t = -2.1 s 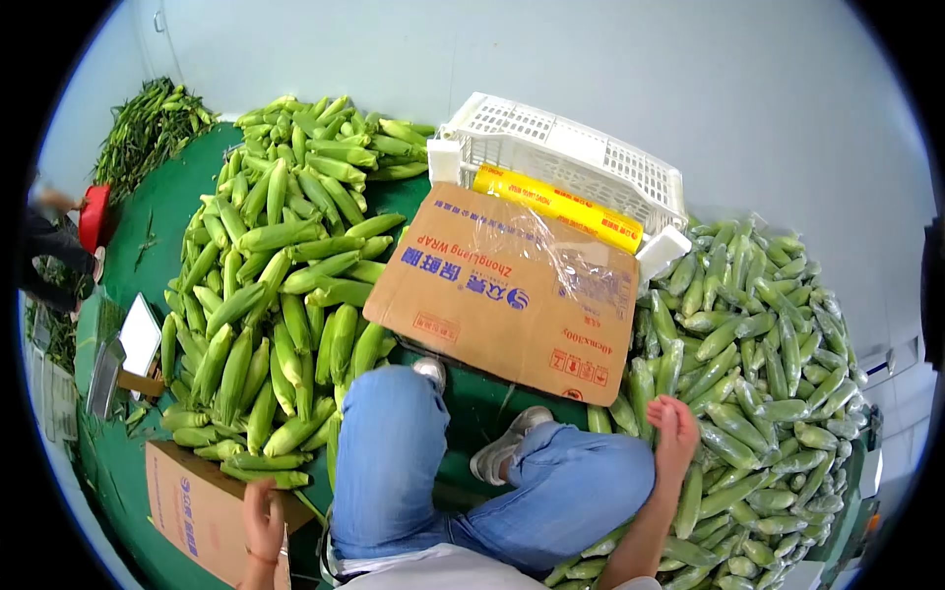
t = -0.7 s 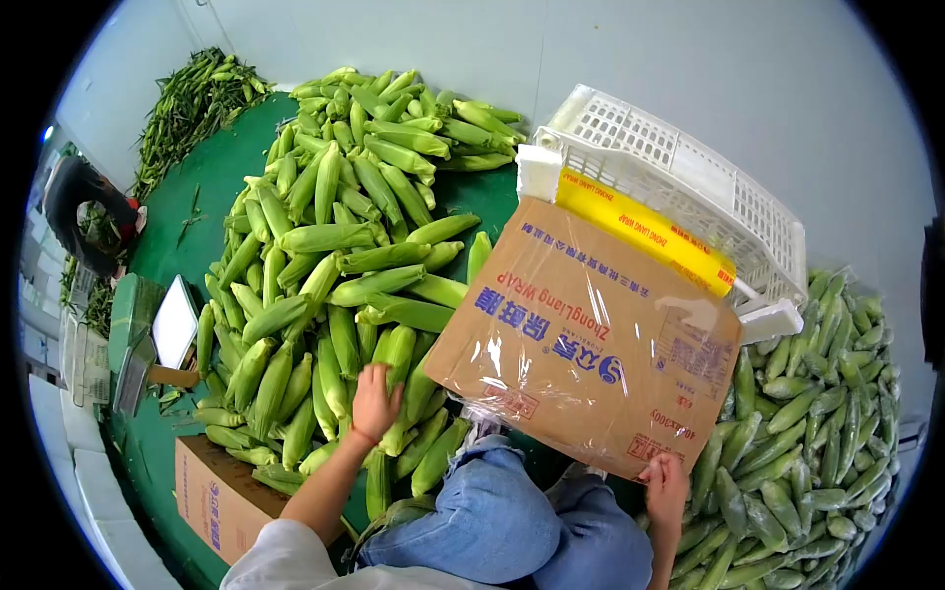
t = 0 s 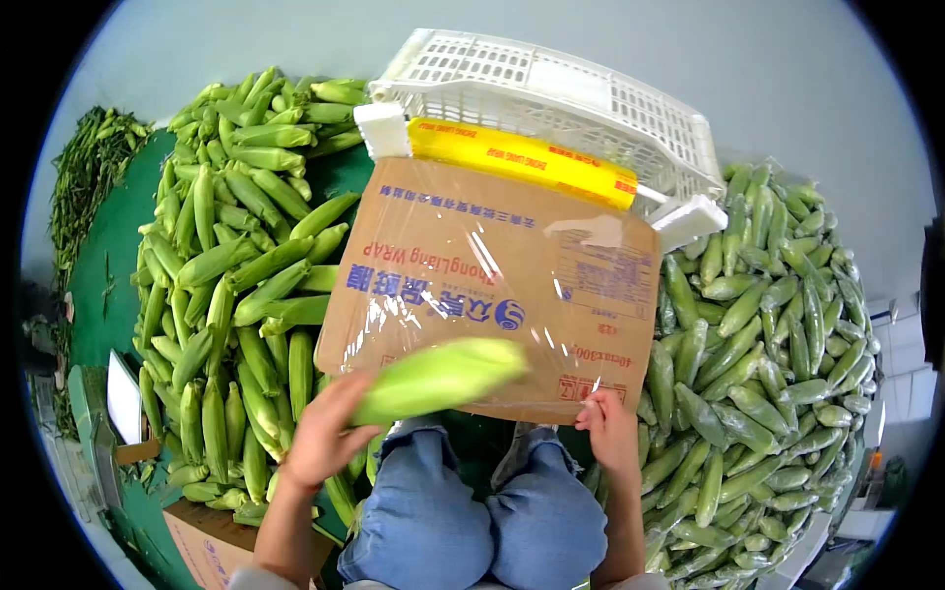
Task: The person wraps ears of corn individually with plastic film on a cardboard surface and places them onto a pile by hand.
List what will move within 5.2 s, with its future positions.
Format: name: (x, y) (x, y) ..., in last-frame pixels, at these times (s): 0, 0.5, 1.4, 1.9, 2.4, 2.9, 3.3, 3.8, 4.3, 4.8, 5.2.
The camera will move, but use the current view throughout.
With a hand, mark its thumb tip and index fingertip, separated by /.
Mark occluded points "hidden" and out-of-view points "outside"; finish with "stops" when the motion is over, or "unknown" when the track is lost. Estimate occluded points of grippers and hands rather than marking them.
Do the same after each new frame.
green ear of corn: (436, 379) (519, 323) (531, 313) (464, 412) (480, 415) (481, 368) (557, 383) (802, 352) hidden hidden hidden
left hand: (383, 425)/(380, 373) (476, 363)/(497, 320) (515, 276)/(514, 220) (512, 243)/(515, 215) (426, 389)/(442, 340) (364, 319)/(388, 335) (451, 385)/(455, 355) (490, 386)/(514, 341) (440, 245)/(448, 235) (316, 383)/(304, 371) (284, 390)/(282, 387)
right hand: (590, 403)/(588, 401) (541, 334)/(558, 309) (515, 352)/(529, 311) (513, 446)/(515, 389) (511, 439)/(453, 431) (529, 379)/(538, 343) (661, 361)/(641, 300) (820, 347)/(810, 338) (589, 299)/(596, 283) (591, 418)/(590, 421) (587, 417)/(587, 419)

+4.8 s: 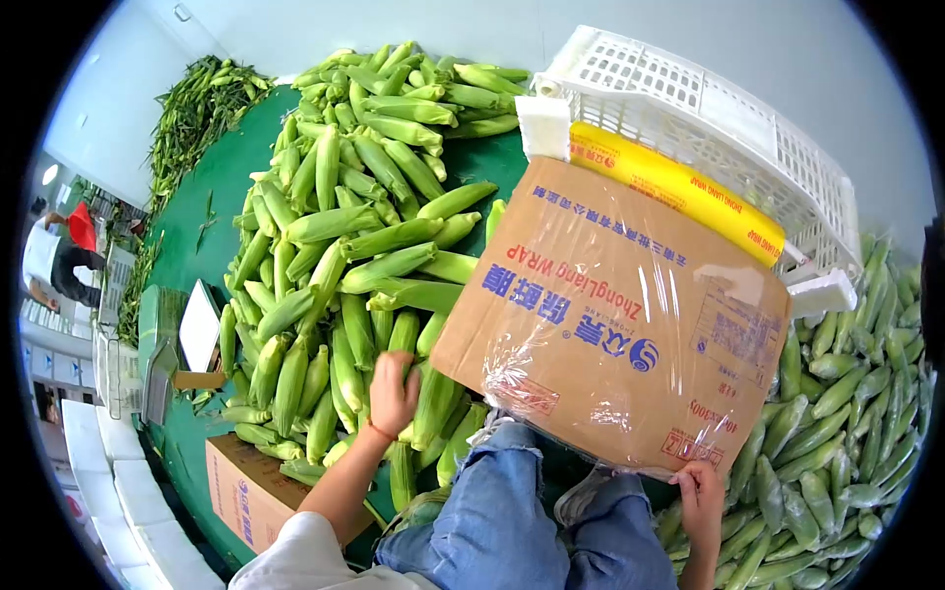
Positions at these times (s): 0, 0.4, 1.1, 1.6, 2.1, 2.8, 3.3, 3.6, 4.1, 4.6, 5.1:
green ear of corn: (400, 348) (391, 360) (656, 404) (643, 361) (643, 390) (658, 318) (635, 441) (671, 405) (665, 440) (748, 427) hidden
left hand: (419, 374)/(410, 359) (379, 368)/(377, 364) (603, 412)/(652, 379) (604, 294)/(609, 289) (639, 366)/(647, 312) (660, 279)/(673, 233) (688, 306)/(704, 263) (675, 331)/(676, 277) (589, 386)/(590, 422) (666, 461)/(696, 400) (536, 383)/(559, 340)
right hand: (684, 476)/(682, 479) (682, 475)/(680, 477) (736, 478)/(741, 465) (666, 373)/(688, 355) (654, 392)/(684, 358) (666, 337)/(687, 298) (647, 495)/(651, 453) (701, 410)/(626, 455) (733, 443)/(744, 416) (719, 446)/(730, 397) unknown

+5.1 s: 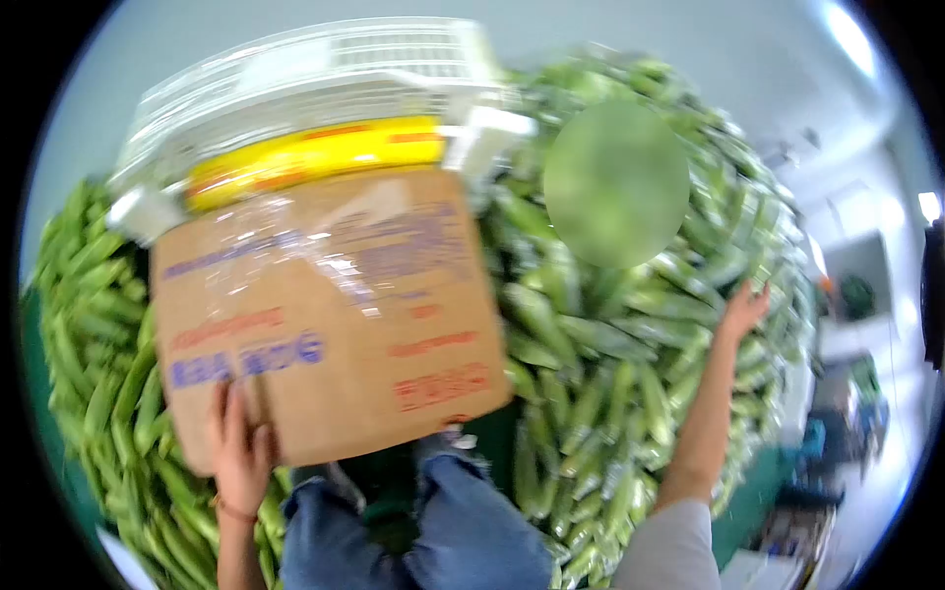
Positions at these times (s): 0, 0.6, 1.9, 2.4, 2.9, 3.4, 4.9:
green ear of corn: hidden hidden (289, 424) (293, 365) (312, 373) (300, 375) (333, 414)
left hand: (254, 434)/(234, 390) (161, 371)/(157, 370) (267, 478)/(250, 444) (290, 442)/(262, 404) (304, 368)/(282, 358) (306, 393)/(286, 358) (211, 393)/(235, 399)
right hand: (749, 282)/(764, 283) (478, 321)/(479, 318) (444, 406)/(445, 399) (324, 361)/(336, 323) (326, 350)/(348, 338) (329, 404)/(324, 347) (384, 425)/(379, 370)

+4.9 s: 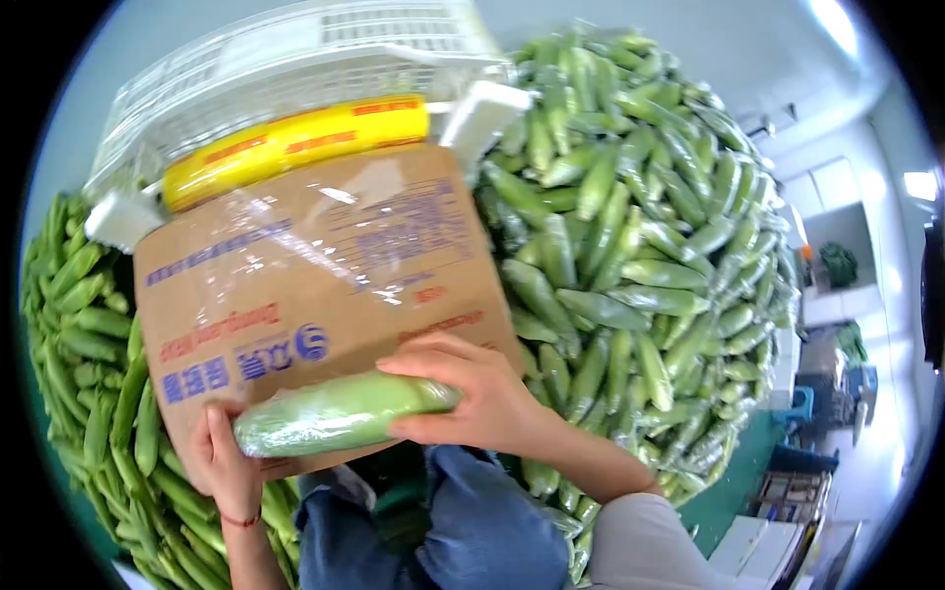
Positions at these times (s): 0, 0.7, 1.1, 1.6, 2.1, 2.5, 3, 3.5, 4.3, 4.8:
green ear of corn: (347, 413) (531, 321) hidden hidden hidden hidden hidden hidden hidden hidden
green ear of corn: hidden hidden hidden hidden (165, 480) (135, 423) (335, 390) (303, 363) (273, 305) (351, 503)
left hand: (212, 406)/(237, 409) (429, 432)/(437, 361) (276, 433)/(268, 398) (195, 298)/(195, 294) (184, 476)/(161, 467) (155, 456)/(126, 436) (319, 427)/(323, 381) (231, 446)/(233, 439) (253, 248)/(238, 188) (257, 269)/(255, 216)
right hand: (406, 420)/(396, 361) (489, 364)/(485, 316) (753, 296)/(764, 303) (398, 289)/(396, 281) (466, 384)/(469, 382) (464, 380)/(463, 380) (462, 406)/(459, 403) (338, 337)/(346, 314) (301, 356)/(267, 305) (398, 511)/(357, 456)

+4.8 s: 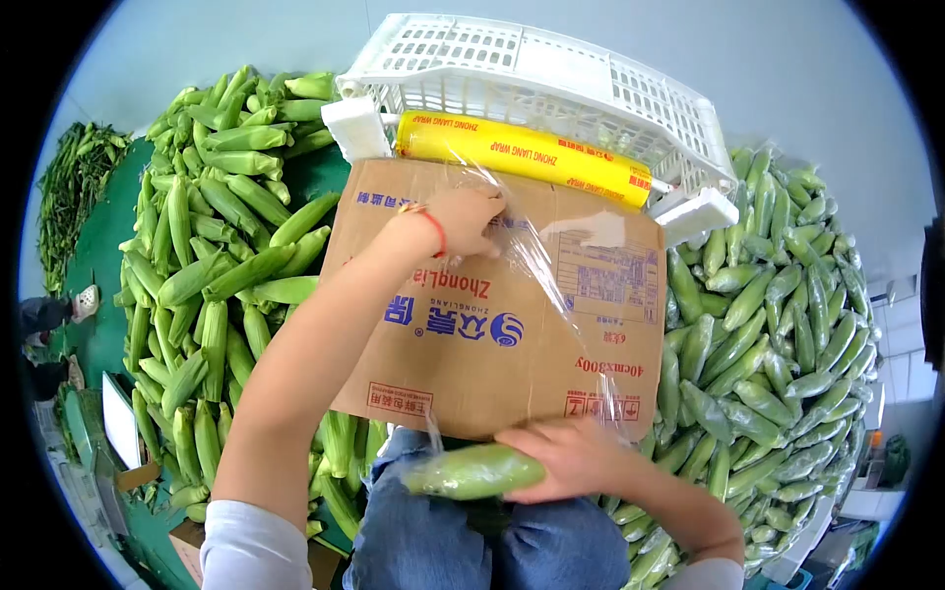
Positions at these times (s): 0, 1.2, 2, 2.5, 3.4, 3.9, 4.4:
green ear of corn: (475, 472) (612, 399) hidden hidden hidden hidden hidden
green ear of corn: (248, 271) (248, 271) (248, 271) (248, 271) (285, 300) (507, 351) (491, 335)
left hand: (494, 244)/(506, 200) (526, 424)/(510, 353) (416, 309)/(416, 259) (355, 388)/(358, 384) (277, 350)/(252, 308) (476, 384)/(485, 332) (498, 278)/(489, 262)
right hand: (514, 495)/(508, 436) (714, 350)/(721, 304) (673, 383)/(704, 361) (623, 398)/(623, 400) (588, 425)/(587, 426) (533, 369)/(553, 331) (535, 326)/(548, 311)

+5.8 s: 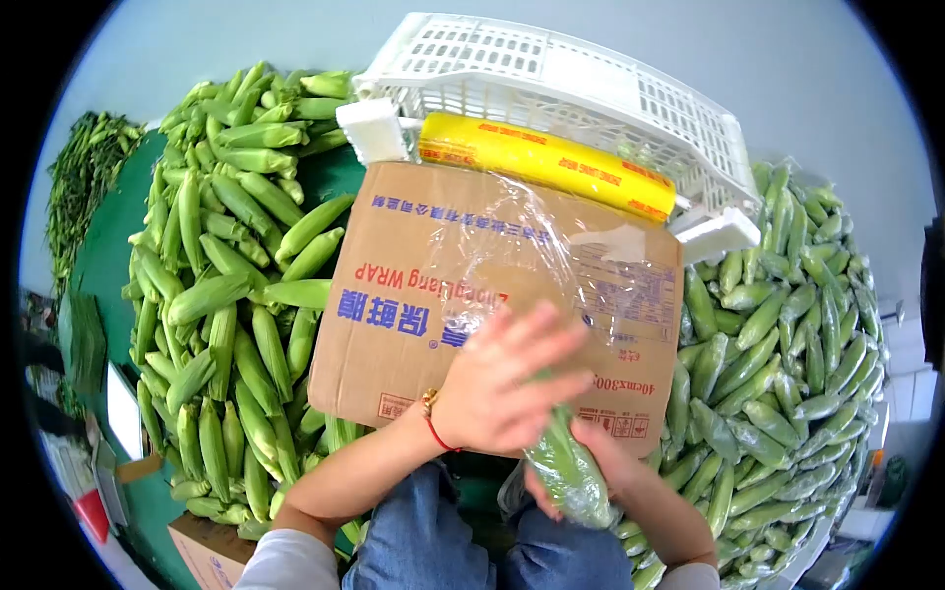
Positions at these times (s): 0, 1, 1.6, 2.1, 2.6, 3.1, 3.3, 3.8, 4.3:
green ear of corn: (564, 460) (645, 416) hidden hidden hidden hidden hidden hidden hidden
green ear of corn: hidden hidden hidden hidden (320, 428) (285, 428) (236, 409) (303, 430) (283, 431)
left hand: (529, 377)/(569, 350) (526, 462)/(514, 392) (471, 408)/(484, 354) (443, 243)/(450, 230) (360, 453)/(344, 429) (277, 446)/(298, 440) (234, 453)/(266, 428) (287, 432)/(295, 428) (242, 551)/(232, 524)
right hand: (571, 417)/(516, 446) (681, 368)/(696, 340) (762, 527)/(758, 535) (610, 322)/(621, 306) (609, 449)/(609, 453) (609, 447)/(610, 450) (610, 445)/(607, 449) (618, 441)/(615, 443) (607, 447)/(607, 435)

